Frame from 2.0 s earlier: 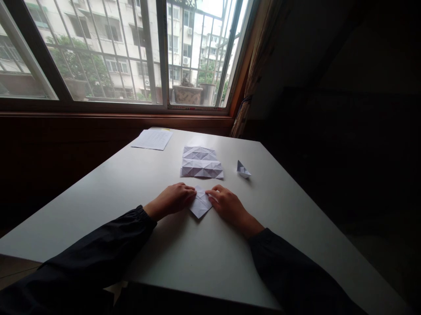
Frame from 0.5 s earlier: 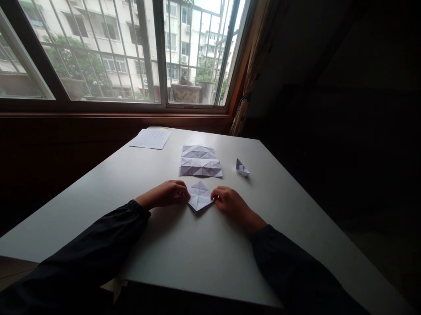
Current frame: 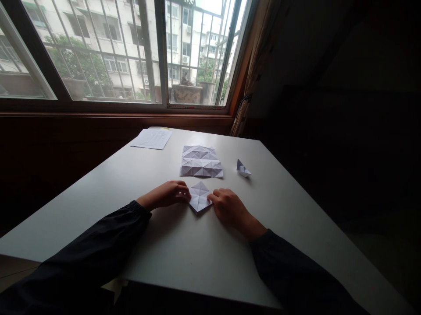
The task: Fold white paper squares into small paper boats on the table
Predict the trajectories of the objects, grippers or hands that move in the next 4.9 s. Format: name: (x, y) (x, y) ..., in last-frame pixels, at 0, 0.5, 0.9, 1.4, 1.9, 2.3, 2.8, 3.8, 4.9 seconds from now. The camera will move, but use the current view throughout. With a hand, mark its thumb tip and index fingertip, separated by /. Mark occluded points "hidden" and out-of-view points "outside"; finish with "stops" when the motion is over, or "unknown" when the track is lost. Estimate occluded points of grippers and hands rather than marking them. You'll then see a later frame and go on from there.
left hand: (190, 200)/(191, 200) (189, 201)/(195, 199) (189, 200)/(195, 197) (191, 198)/(197, 195) (195, 192)/(198, 190) (192, 194)/(195, 191) (188, 194)/(195, 194) (197, 203)/(201, 188) (201, 201)/(195, 198)
right hand: (217, 203)/(211, 204) (210, 205)/(204, 205) (205, 210)/(203, 204) (209, 203)/(204, 200) (213, 193)/(209, 189) (216, 194)/(210, 192) (220, 196)/(212, 195) (203, 207)/(203, 195) (202, 198)/(201, 195)

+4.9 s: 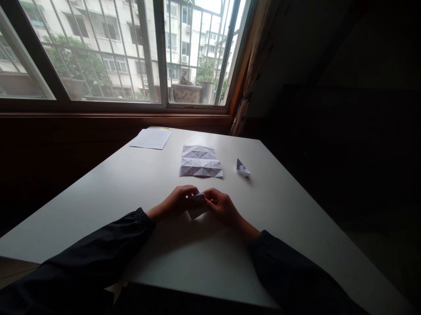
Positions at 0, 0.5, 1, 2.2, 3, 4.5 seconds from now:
small folded white paper boat: (197, 205) (201, 196) (201, 197) (201, 201) (202, 196) (202, 206)
left hand: (202, 203)/(196, 200) (202, 204)/(200, 186) (198, 205)/(198, 190) (192, 206)/(195, 205) (197, 201)/(202, 193) (198, 211)/(201, 208)
right hand: (203, 200)/(202, 197) (209, 192)/(209, 191) (208, 198)/(206, 191) (213, 205)/(210, 208) (211, 199)/(208, 199) (203, 215)/(205, 207)

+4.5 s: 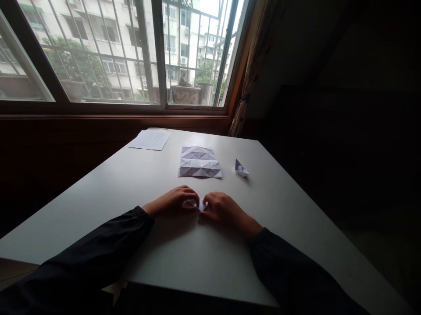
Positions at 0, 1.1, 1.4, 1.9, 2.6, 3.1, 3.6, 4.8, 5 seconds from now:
small folded white paper boat: (200, 205) (198, 197) (198, 200) (193, 201) (198, 197) (199, 202) (199, 193) stops
left hand: (196, 210)/(200, 207) (200, 203)/(199, 188) (201, 197)/(201, 196) (197, 190)/(195, 195) (200, 194)/(201, 192) (199, 195)/(198, 194) (192, 188)/(195, 191) (200, 204)/(200, 190) (200, 199)/(198, 194)
right hand: (201, 214)/(204, 206) (201, 203)/(204, 194) (201, 202)/(203, 192) (201, 207)/(195, 196) (204, 197)/(199, 191) (206, 196)/(205, 197) (211, 190)/(207, 189) (203, 199)/(207, 190) (202, 198)/(205, 193)

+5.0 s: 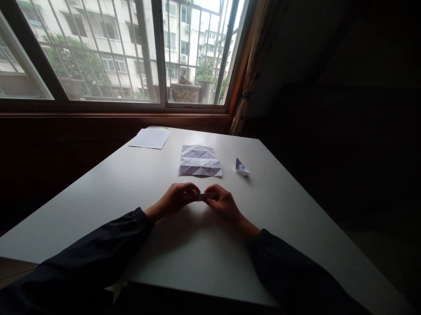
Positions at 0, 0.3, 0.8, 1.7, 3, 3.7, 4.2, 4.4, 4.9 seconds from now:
small folded white paper boat: (202, 196) (199, 193) (234, 164) (259, 172) (252, 171) stops
left hand: (201, 199)/(199, 194) (198, 199)/(198, 190) (191, 189)/(189, 172) (191, 196)/(195, 189) (187, 188)/(185, 175) (187, 188)/(185, 176) (187, 188)/(184, 171) stops
right hand: (203, 198)/(206, 193) (208, 199)/(203, 190) (241, 177)/(239, 175) (263, 179)/(261, 175) (217, 187)/(217, 177) (220, 167)/(222, 167) (224, 169)/(220, 175) (223, 170)/(222, 172) (226, 169)/(226, 166)

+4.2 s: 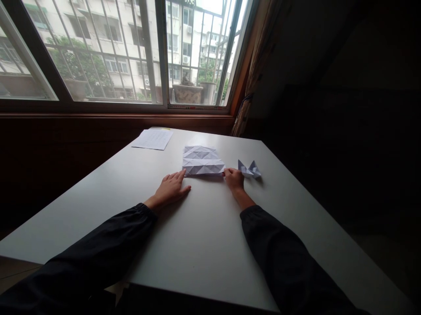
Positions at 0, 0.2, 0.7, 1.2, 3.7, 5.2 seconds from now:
creased white paper sheet: (203, 162) (203, 161) (204, 161) (204, 162) (197, 196) (201, 187)
left hand: (190, 186)/(186, 170) (190, 187)/(186, 170) (190, 186)/(187, 171) (190, 187)/(191, 177) unknown
right hand: (226, 168)/(222, 175) (225, 169)/(224, 171) (228, 168)/(228, 165) (226, 169)/(225, 170) (229, 180)/(230, 181) (233, 182)/(234, 176)

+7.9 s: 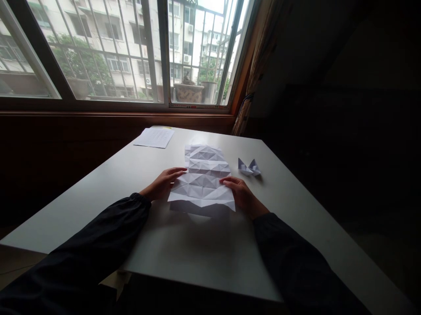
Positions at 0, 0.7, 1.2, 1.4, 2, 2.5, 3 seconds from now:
creased white paper sheet: (203, 188) (202, 187) (195, 179) (188, 167) (207, 175) (211, 177) (203, 184)
right hand: (225, 182)/(221, 182) (221, 179)/(221, 172) (223, 178)/(224, 174) (220, 177)/(219, 172) (202, 193)/(210, 165) (218, 178)/(213, 177) (219, 181)/(216, 181)

